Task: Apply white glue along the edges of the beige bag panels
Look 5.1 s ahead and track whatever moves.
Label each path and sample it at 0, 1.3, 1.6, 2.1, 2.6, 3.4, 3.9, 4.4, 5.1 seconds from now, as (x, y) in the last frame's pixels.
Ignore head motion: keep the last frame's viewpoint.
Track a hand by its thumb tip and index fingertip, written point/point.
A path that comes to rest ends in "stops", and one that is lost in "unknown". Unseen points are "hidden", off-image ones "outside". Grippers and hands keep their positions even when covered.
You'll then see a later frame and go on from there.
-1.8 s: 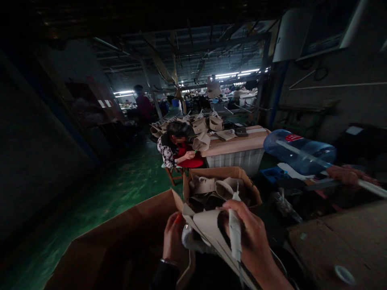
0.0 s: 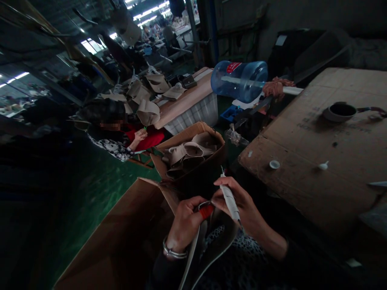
beige bag panel: (207, 248) (250, 208) (251, 211) (256, 218) (256, 223) (255, 221) (245, 213) (242, 213) (244, 215)
white glue applicator: (230, 201) (309, 180) (316, 175) (314, 181) (308, 181) (306, 179) (306, 181) (309, 179) (300, 179)
left hand: (215, 208)/(211, 213) (259, 184)/(255, 186) (266, 188)/(261, 189) (272, 195)/(269, 195) (272, 199)/(270, 200) (267, 199)/(266, 200) (259, 184)/(253, 185) (258, 184)/(250, 185) (261, 188)/(254, 187)
right hand: (216, 201)/(217, 187) (291, 175)/(290, 170) (295, 171)/(294, 168) (299, 180)/(292, 183) (294, 181)/(289, 187) (295, 175)/(292, 182) (290, 175)/(287, 169) (294, 174)/(290, 171) (286, 179)/(281, 184)

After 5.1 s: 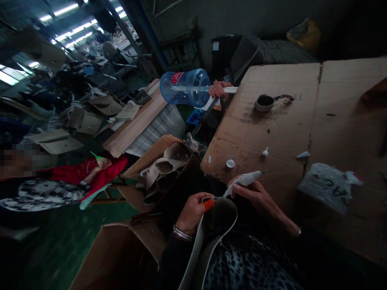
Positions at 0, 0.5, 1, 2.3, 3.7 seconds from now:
beige bag panel: (209, 238) (212, 239) (210, 245) outside (127, 251)
white glue applicator: (244, 180) (240, 180) (246, 182) (195, 209) (153, 225)
left hand: (218, 201)/(215, 199) (218, 202)/(216, 201) (212, 206)/(210, 206) outside (88, 279)/(90, 279)
right hand: (234, 186)/(232, 191) (229, 184)/(229, 188) (232, 186)/(230, 189) (181, 209)/(183, 196) (161, 221)/(142, 222)

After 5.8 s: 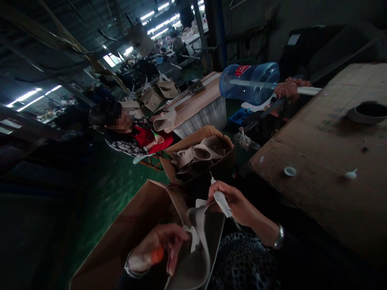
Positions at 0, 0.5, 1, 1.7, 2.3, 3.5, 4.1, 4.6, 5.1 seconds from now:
beige bag panel: (197, 246) (196, 244) (201, 238) (232, 223) (257, 212) (268, 224) (272, 227) (261, 216) (259, 220)
white glue applicator: (222, 202) (219, 198) (220, 192) (323, 200) (327, 193) (339, 185) (331, 181) (345, 187) (330, 191)
left hand: (164, 249)/(186, 230) (209, 213)/(213, 196) (210, 197)/(213, 194) unknown
right hand: (208, 209)/(212, 201) (208, 203)/(213, 195) (210, 193)/(214, 186) (297, 187)/(293, 182) (308, 189)/(308, 180) (325, 179)/(315, 185) (318, 176)/(318, 189) (324, 180)/(320, 176) (311, 186)/(308, 179)

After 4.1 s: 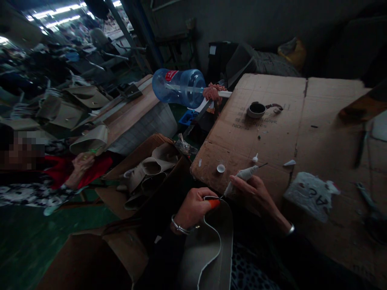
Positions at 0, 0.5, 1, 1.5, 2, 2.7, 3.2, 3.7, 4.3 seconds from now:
beige bag panel: (209, 244) (199, 237) (199, 241) (199, 247) (199, 252) (193, 265) (153, 282) (128, 248) (120, 257)
white glue applicator: (241, 178) (250, 180) (243, 185) (243, 185) (236, 185) (229, 190) (223, 204) (177, 208) (144, 212)
left hand: (220, 205)/(220, 204) (207, 193)/(205, 192) (205, 193)/(203, 192) (206, 199)/(205, 196) (206, 202)/(204, 201) (200, 210)/(198, 209) (146, 218)/(147, 214) (84, 272)/(87, 268) (72, 288)/(80, 284)
right hand: (232, 178)/(236, 187) (238, 178)/(237, 174) (232, 185)/(231, 178) (232, 185)/(230, 187) (227, 187)/(224, 189) (218, 191)/(216, 192) (209, 204)/(207, 193) unknown

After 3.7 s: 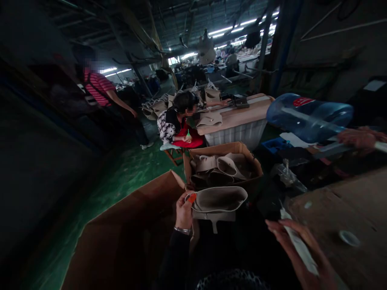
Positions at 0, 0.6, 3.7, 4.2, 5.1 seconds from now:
beige bag panel: (218, 208) (209, 208) (293, 266) (295, 258) (312, 280)
white glue applicator: (283, 221) (232, 194) outside outside outside
left hand: (195, 196)/(193, 195) (187, 198)/(187, 200) (326, 255)/(322, 252) (330, 244)/(320, 239) (357, 267)/(340, 259)

